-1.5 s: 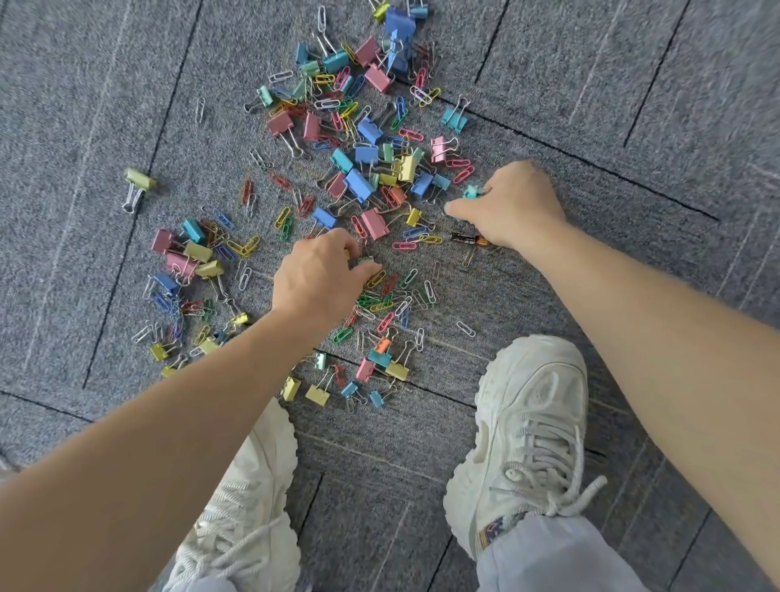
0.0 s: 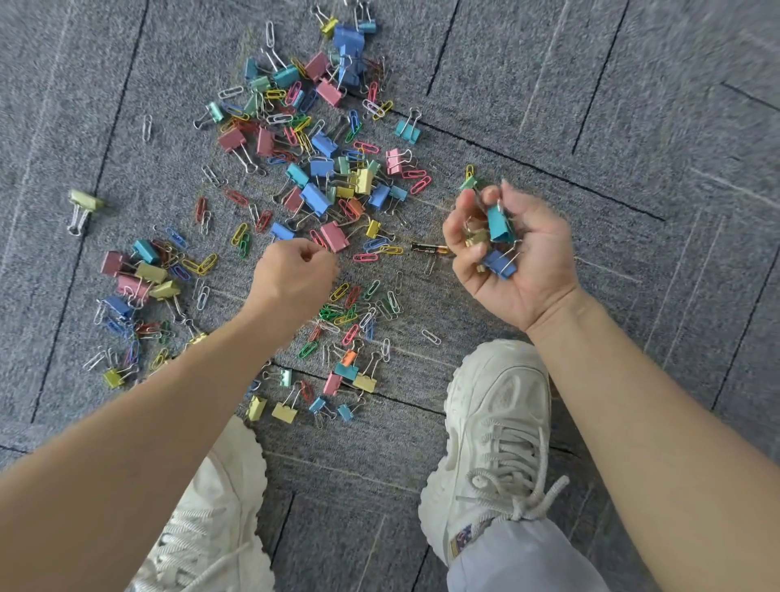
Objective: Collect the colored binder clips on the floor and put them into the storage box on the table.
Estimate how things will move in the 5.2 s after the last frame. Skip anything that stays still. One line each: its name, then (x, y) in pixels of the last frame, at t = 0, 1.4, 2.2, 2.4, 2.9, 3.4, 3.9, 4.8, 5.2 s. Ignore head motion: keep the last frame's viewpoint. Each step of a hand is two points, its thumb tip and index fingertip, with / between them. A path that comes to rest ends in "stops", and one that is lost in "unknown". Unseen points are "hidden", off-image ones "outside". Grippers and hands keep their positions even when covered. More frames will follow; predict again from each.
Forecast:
bunch of colored binder clips: (495, 238) (451, 253) (465, 224) (452, 243) (458, 245) (426, 239) (396, 234) (372, 224) hidden
bunch of pink and teal binder clips: hidden (332, 281) hidden hidden hidden hidden (286, 250) (140, 237) hidden
left hand: (321, 259)/(331, 273) (337, 268)/(353, 218) (316, 228)/(333, 208) (353, 283)/(346, 274) (373, 267)/(356, 267) (332, 231)/(316, 241) (304, 238)/(285, 246) (136, 230)/(138, 239) unknown
right hand: (491, 192)/(482, 201) (444, 231)/(423, 211) (422, 240)/(442, 238) (410, 252)/(430, 251) (423, 250)/(427, 254) (395, 237)/(401, 229) (374, 242)/(391, 236) (328, 222)/(343, 228) unknown

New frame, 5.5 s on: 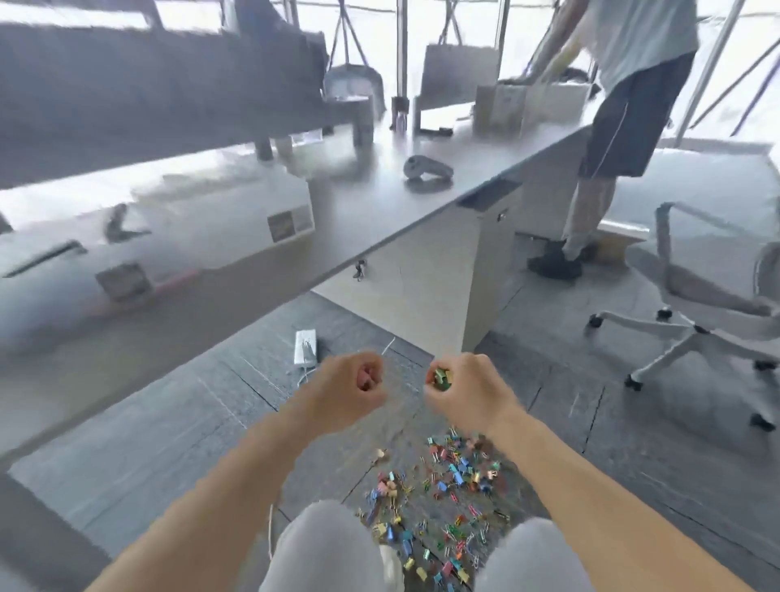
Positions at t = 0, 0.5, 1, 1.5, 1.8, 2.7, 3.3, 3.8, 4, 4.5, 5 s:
bunch of colored binder clips: (441, 378) (286, 242) (228, 151) (217, 211) (217, 211) hidden hidden hidden hidden hidden hidden
bunch of pink and teal binder clips: (367, 378) (142, 244) (175, 148) (204, 217) (204, 217) hidden hidden hidden hidden hidden hidden
left hand: (376, 386)/(371, 388) (171, 258)/(173, 261) (198, 158)/(193, 157) (200, 168)/(205, 181) (147, 116)/(164, 138) (403, 513)/(403, 514) (415, 546)/(415, 541) (415, 567)/(410, 557) (409, 557)/(411, 554) (409, 537)/(418, 537) (413, 534)/(412, 524)
right hand: (428, 384)/(429, 390) (281, 267)/(282, 275) (225, 167)/(231, 174) (233, 162)/(240, 187) (220, 103)/(218, 146) (486, 527)/(490, 520) (467, 544)/(470, 544) (448, 550)/(459, 552) (450, 551)/(456, 550) (465, 539)/(459, 536) (450, 556)/(459, 555)

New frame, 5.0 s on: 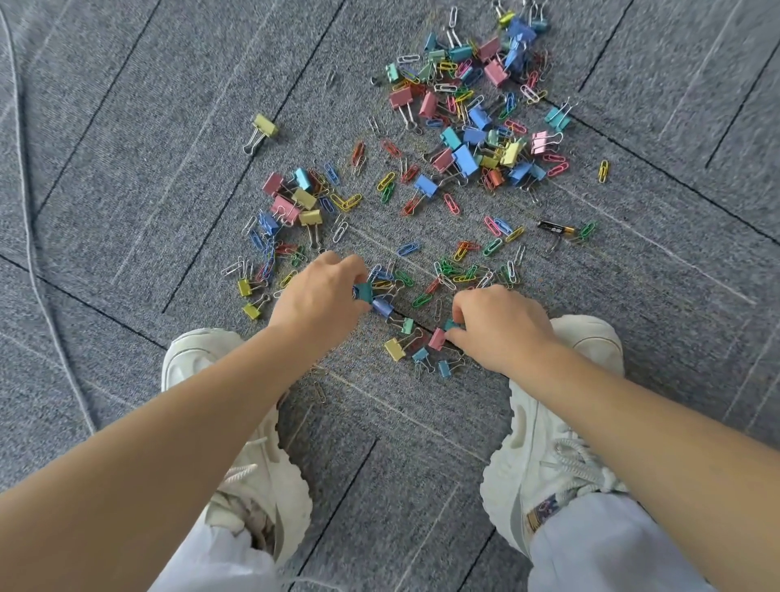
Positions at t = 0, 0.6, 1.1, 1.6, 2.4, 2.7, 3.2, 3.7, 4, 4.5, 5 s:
bunch of pink, teal and yellow binder clips: (453, 325) hidden hidden (483, 306) (468, 313) (462, 316) (501, 292) (494, 304) (490, 311) (484, 323) (469, 335)
bunch of blue and yellow binder clips: (362, 292) (352, 275) hidden hidden hidden (369, 334) (382, 327) (394, 321) (391, 323) (385, 326) (380, 329)
pink binder clip: (438, 339) (437, 330) (441, 336) (442, 331) (443, 329) (461, 312) (501, 277) hidden hidden hidden (468, 329)
left hand: (365, 296)/(362, 277) (366, 286)/(379, 274) (391, 274)/(372, 295) (390, 300)/(368, 294) (373, 322)/(378, 315) (381, 319)/(389, 317) (406, 304)/(388, 327) (412, 325)/(394, 313) (413, 327)/(400, 327) (409, 330)/(384, 328) (412, 297)/(395, 322)
right hand: (444, 323)/(460, 315) (439, 304)/(468, 315) (441, 317)/(464, 326) (478, 306)/(474, 286) (429, 336)/(460, 318) (435, 323)/(452, 334) (506, 303)/(465, 278) (465, 311)/(505, 336) (458, 324)/(495, 331) (461, 316)/(477, 308) (440, 320)/(429, 326)

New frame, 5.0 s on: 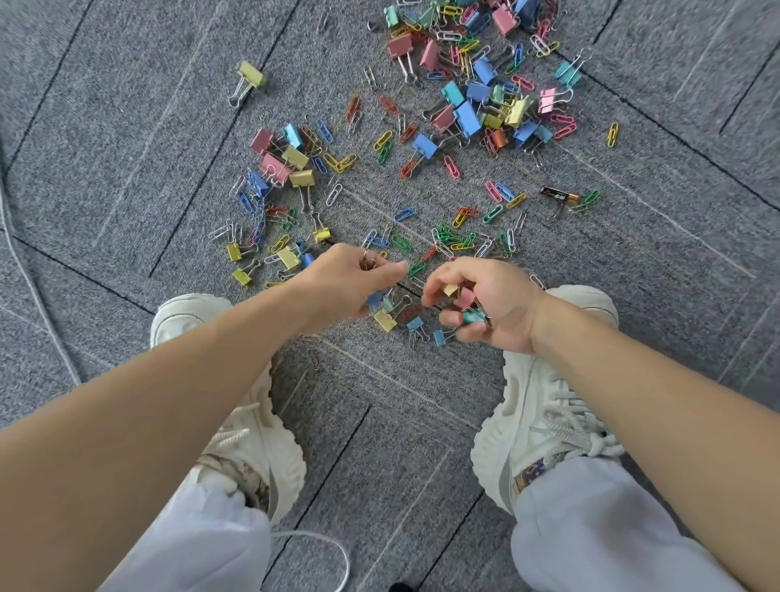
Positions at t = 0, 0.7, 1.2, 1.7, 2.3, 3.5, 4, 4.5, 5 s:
bunch of pink, teal and yellow binder clips: (466, 304) (430, 296) (421, 294) (448, 255) (477, 284) (468, 299) (463, 289) (444, 279) (393, 272)
bunch of blue and yellow binder clips: (374, 297) (353, 299) (338, 301) (362, 262) (386, 297) (421, 333) (365, 307) (329, 289) (307, 296)
yellow binder clip: (384, 320) (384, 320) (390, 290) (399, 248) (390, 297) (422, 330) (368, 310) (332, 287) (308, 287)
small blue binder clip: (414, 323) (414, 323) (414, 323) (414, 323) (414, 323) (463, 300) (461, 288) (419, 281) (371, 273)
left hand: (408, 264)/(390, 289) (381, 293)/(367, 296) (347, 288)/(361, 292) (385, 302)/(400, 255) (393, 302)/(405, 305) (412, 329)/(415, 310) (377, 301)/(372, 290) (342, 289)/(337, 285) (344, 315)/(341, 285)
right hand: (437, 288)/(425, 294) (398, 308)/(413, 301) (392, 303)/(403, 305) (402, 256)/(410, 262) (435, 293)/(448, 296) (455, 304)/(476, 306) (455, 293)/(441, 298) (413, 275)/(423, 299) (353, 279)/(355, 284)

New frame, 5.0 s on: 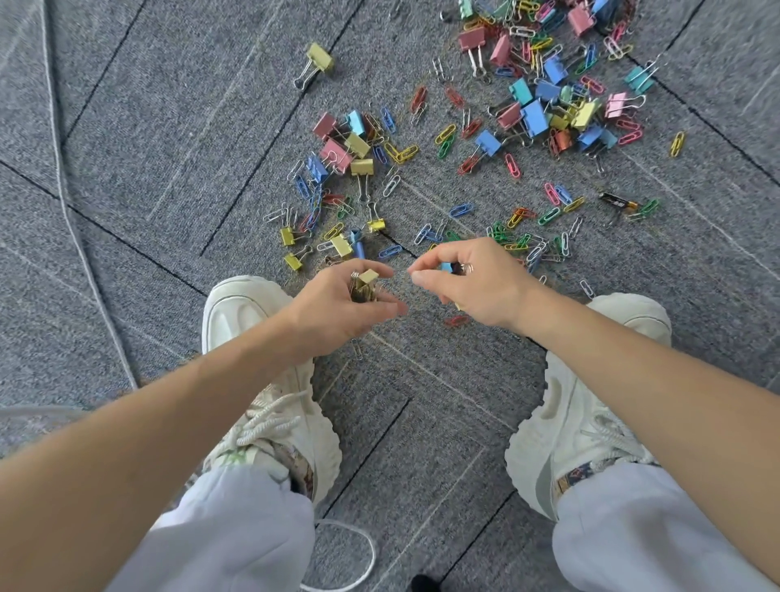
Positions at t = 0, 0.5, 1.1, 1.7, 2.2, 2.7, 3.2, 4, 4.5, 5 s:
bunch of pink, teal and yellow binder clips: (453, 267) (454, 278) (481, 257) hidden hidden (389, 204) (400, 202) (419, 210) (424, 242) (452, 235)
bunch of blue and yellow binder clips: (363, 286) (394, 290) (354, 269) (320, 275) (328, 254) (322, 242) (317, 230) (301, 233) (337, 237) (358, 250)
yellow binder clip: (368, 277) (400, 280) hidden hidden hidden hidden hidden hidden hidden hidden
small yellow binder clip: (377, 226) (377, 226) (377, 226) (368, 226) (362, 220) (357, 214) (359, 213) (381, 212) (397, 205) (459, 224)
left hand: (400, 308)/(396, 277) (439, 326)/(422, 285) (377, 275)/(389, 260) (323, 227)/(335, 264) (348, 236)/(319, 270) (370, 241)/(341, 222) (329, 232)/(325, 220) (313, 238)/(320, 240) (351, 233)/(353, 229) (379, 257)/(360, 227)
right hand: (413, 272)/(412, 277) (410, 293)/(416, 297) (438, 244)/(444, 272) (382, 214)/(379, 214) (343, 213)/(398, 228) (360, 212)/(397, 226) (368, 202)/(373, 195) (376, 223)/(393, 238) (387, 221)/(401, 215) (438, 210)/(425, 206)

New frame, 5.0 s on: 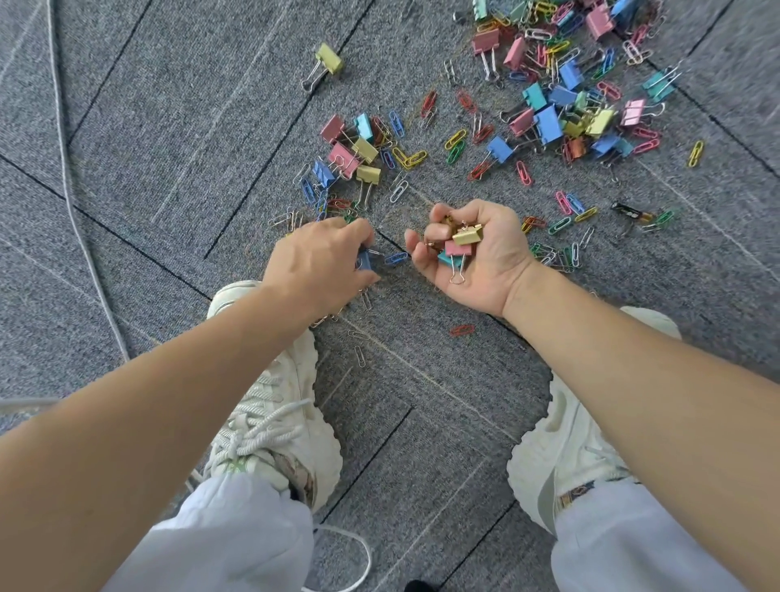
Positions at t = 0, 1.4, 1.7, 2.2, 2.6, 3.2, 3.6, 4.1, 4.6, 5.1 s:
bunch of pink, teal and yellow binder clips: (459, 245) (339, 278) (365, 268) (473, 224) hidden hidden hidden hidden hidden hidden
bunch of blue and yellow binder clips: (363, 256) (282, 253) (283, 240) (170, 167) hidden hidden hidden hidden hidden hidden
blue binder clip: (363, 258) (274, 255) (245, 244) (84, 182) hidden hidden hidden hidden hidden hidden
left hand: (384, 264)/(366, 233) (302, 251)/(279, 250) (310, 231)/(290, 240) (183, 175)/(170, 177) unknown
right hand: (446, 220)/(432, 216) (317, 292)/(327, 291) (359, 249)/(362, 264) (384, 291)/(427, 271) unknown

